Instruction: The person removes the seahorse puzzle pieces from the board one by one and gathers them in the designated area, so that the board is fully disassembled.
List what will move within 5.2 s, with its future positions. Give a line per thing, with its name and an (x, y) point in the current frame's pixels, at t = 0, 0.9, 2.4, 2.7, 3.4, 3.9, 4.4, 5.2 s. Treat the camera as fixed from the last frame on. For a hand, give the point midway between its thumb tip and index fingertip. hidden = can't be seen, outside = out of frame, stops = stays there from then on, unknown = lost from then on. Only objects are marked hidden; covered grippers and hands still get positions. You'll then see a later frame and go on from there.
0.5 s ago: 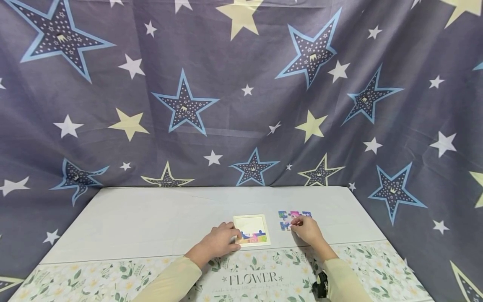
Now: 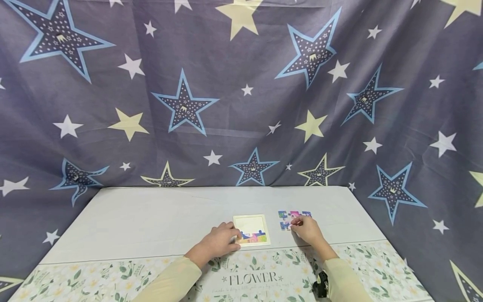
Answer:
right hand: (287, 225) (281, 226) (260, 231) (259, 233) stops

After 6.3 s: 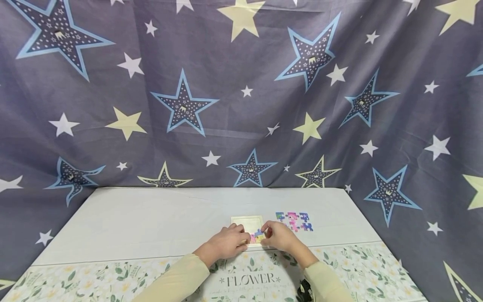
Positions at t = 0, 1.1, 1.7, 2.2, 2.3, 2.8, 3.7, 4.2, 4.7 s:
yellow and blue puzzle piece: (260, 236) (270, 236) (277, 238) (287, 238) (289, 238) (298, 241) (309, 240) stops
right hand: (257, 237) (266, 237) (274, 238) (284, 238) (285, 239) (294, 240) (304, 239) stops

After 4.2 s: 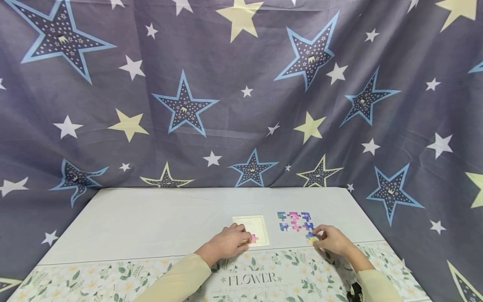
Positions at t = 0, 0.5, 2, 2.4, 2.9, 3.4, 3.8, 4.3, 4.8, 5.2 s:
left hand: (244, 245) (244, 245) (244, 244) (245, 244) (245, 243) (243, 240) (237, 237) stops
right hand: (308, 238) (309, 238) (309, 237) (307, 233) (290, 231) (275, 230) (263, 231) (252, 233) (249, 236) (249, 238)

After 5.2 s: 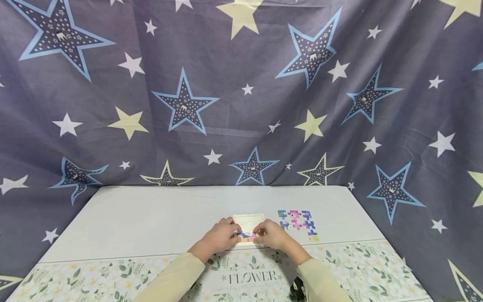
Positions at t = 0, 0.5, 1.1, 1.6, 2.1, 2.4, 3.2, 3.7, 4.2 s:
pink puzzle piece: (252, 237) (252, 237) (253, 237) (253, 236) (254, 236) (257, 237) (268, 237) (279, 237) (289, 237)
right hand: (249, 236) (249, 237) (249, 236) (249, 235) (251, 235) (253, 236) (265, 236) (276, 236) (285, 235)

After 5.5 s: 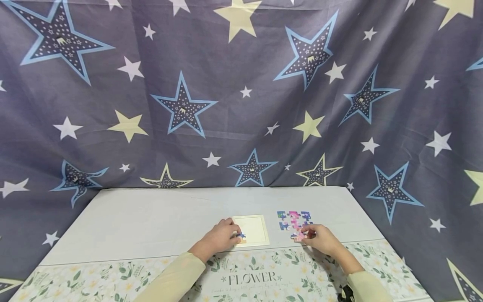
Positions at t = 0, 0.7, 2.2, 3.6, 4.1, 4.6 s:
right hand: (296, 235) (297, 236) (297, 237) (294, 234) (283, 231) (265, 231)

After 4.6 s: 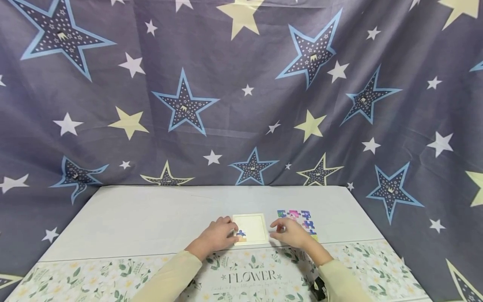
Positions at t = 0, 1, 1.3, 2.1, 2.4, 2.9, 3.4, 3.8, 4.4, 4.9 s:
orange and blue puzzle piece: (241, 237) (240, 237) (240, 237) (241, 237) (241, 236) (242, 236) (244, 235) (247, 235) (254, 235) (260, 235)
right hand: (265, 230) (238, 236) (238, 237) (238, 236) (239, 236) (239, 235) (242, 234) (245, 234) (252, 234) (258, 235)

